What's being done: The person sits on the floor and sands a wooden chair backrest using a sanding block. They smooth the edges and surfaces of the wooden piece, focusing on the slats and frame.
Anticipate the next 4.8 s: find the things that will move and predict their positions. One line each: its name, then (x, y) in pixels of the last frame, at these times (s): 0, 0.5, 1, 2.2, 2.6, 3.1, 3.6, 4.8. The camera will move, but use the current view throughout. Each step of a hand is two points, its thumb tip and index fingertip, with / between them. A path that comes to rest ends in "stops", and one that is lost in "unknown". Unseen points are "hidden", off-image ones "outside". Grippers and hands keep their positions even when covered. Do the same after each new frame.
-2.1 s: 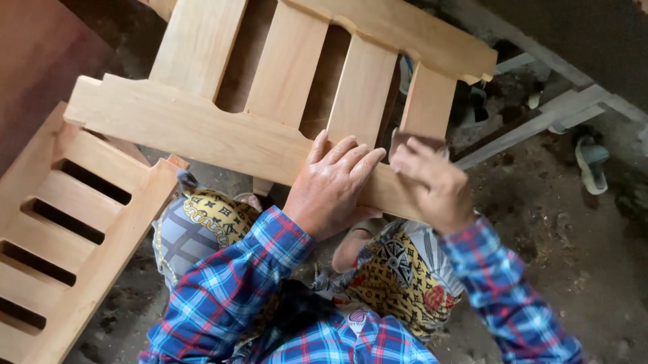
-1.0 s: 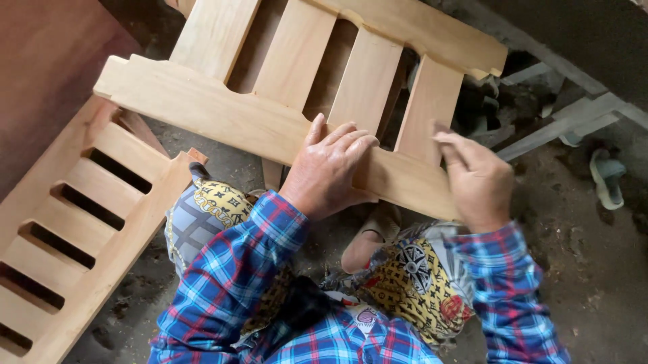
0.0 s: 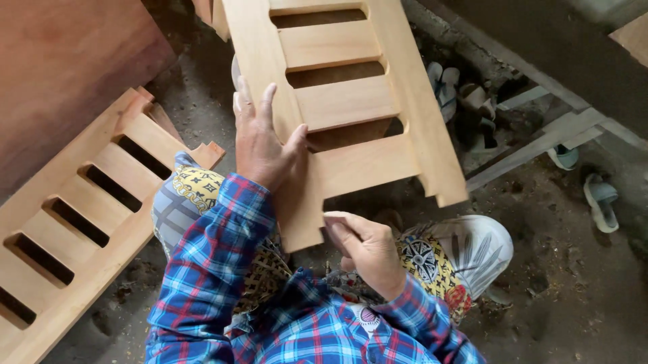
slatted wooden chair backrest: (334, 74) (332, 72) (328, 72) (342, 53) (343, 51) (338, 45) (335, 44) (330, 40)
folded reddish sandpaper pad: (336, 227) (480, 132) (430, 173) (397, 120) (400, 104) (391, 88) (378, 131) (421, 60)
left hand: (304, 130)/(273, 86) (287, 139)/(236, 92) (266, 175)/(222, 132) (303, 118)/(281, 77) (299, 119)/(277, 79) (295, 118)/(273, 75) (289, 113)/(269, 74) (287, 118)/(264, 73)
right hand: (335, 227)/(324, 215) (487, 144)/(487, 128) (436, 178)/(430, 169) (389, 139)/(387, 132) (396, 121)/(389, 111) (385, 109)/(382, 97) (376, 152)/(366, 143) (414, 69)/(424, 57)

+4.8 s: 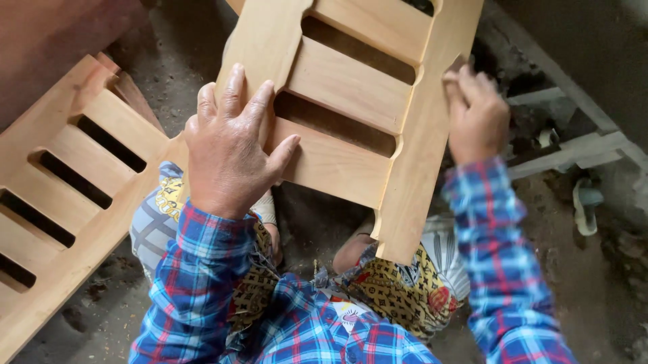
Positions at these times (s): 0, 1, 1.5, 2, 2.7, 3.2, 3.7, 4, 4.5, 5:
slatted wooden chair backrest: (358, 51) (359, 53) (365, 63) (400, 93) (374, 61) (378, 58) (392, 54) (384, 56) (374, 62) (395, 66)
folded reddish sandpaper pad: (457, 73) (450, 17) (359, 260) (421, 248) (436, 156) (448, 43) (429, 81) (458, 25) (454, 43) outside
left hand: (295, 142)/(269, 85) (293, 142)/(268, 88) (292, 136)/(268, 95) (423, 243)/(428, 231) (443, 179)/(447, 162) (457, 61)/(457, 50) (404, 137)/(451, 89) (470, 48)/(467, 36) (424, 62)/(472, 46) outside
right hand: (446, 83)/(460, 69) (441, 34)/(439, 18) (356, 288)/(343, 269) (438, 243)/(435, 224) (372, 233)/(377, 209) (380, 234)/(368, 207) (384, 233)/(369, 218) (382, 237)/(364, 217) (373, 242)/(358, 223) (399, 247)/(375, 216)

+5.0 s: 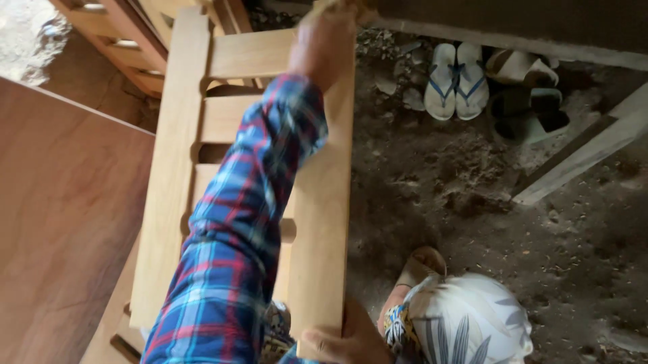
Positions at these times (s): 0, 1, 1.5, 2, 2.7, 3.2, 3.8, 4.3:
slatted wooden chair backrest: (248, 154) (242, 159) (242, 157) (229, 170) (223, 173) (232, 171) (244, 173) (257, 164)
folded reddish sandpaper pad: (340, 12) (326, 114) (241, 278) (256, 265) (259, 257) (142, 273) (216, 316) (219, 327)
left hand: (343, 28)/(345, 34) (342, 127)/(347, 116) (240, 299)/(255, 277) (276, 278)/(279, 259) (274, 272)/(279, 249) (143, 291)/(135, 274) (248, 339)/(242, 311) (253, 354)/(251, 325)
right hand: (306, 331)/(304, 291) (308, 319)/(322, 289) (303, 312)/(320, 284) (299, 315)/(310, 295) (297, 317)/(309, 295) (343, 304)/(359, 269) (328, 293)/(321, 270) (240, 362)/(241, 352)

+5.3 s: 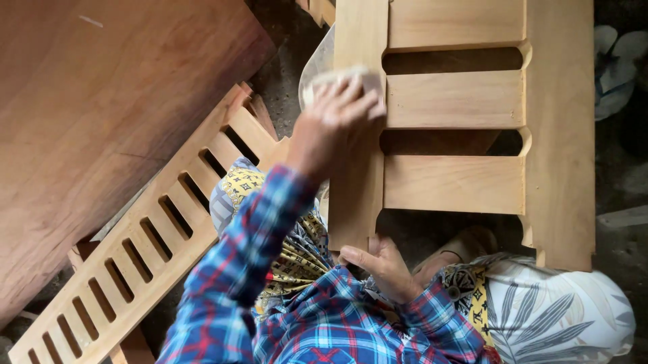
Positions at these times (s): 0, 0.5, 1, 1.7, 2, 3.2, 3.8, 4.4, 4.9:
slatted wooden chair backrest: (453, 61) (460, 59) (462, 55) (470, 58) (472, 60) (464, 56) (468, 65) (460, 54) (457, 51)
folded reddish sandpaper pad: (344, 93) (369, 111) (353, 148) outside (357, 71) (351, 37) (353, 126) outside outside
left hand: (372, 117)/(375, 98) (364, 123)/(392, 115) (375, 164)/(378, 153) (387, 17)/(393, 3) (354, 88)/(382, 69) (346, 41)/(370, 34) (354, 141)/(377, 129) outside outside
right hand: (343, 249)/(342, 264) (345, 247)/(346, 262) (344, 246)/(352, 261) (348, 246)/(355, 262) (351, 251)/(355, 265) (360, 255)/(368, 272) (364, 253)/(364, 273) (356, 262)/(345, 244) (366, 258)/(370, 268)

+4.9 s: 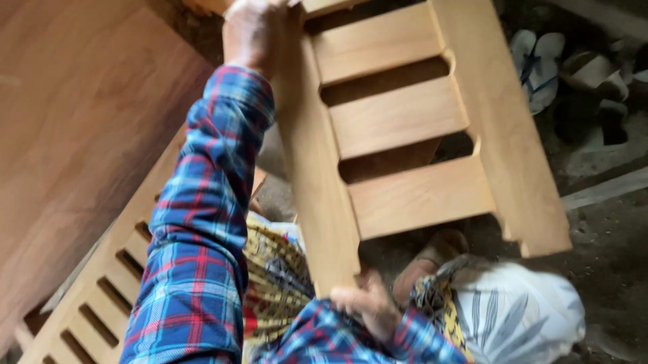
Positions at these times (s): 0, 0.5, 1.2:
slatted wooden chair backrest: (385, 81) (374, 99) (340, 140)
folded reddish sandpaper pad: (265, 8) (309, 247) (374, 309)
left hand: (287, 13)/(281, 18) (320, 262)/(339, 243) (352, 314)/(354, 298)
right hand: (334, 293)/(340, 302) (343, 273)/(342, 271) (393, 309)/(400, 267)

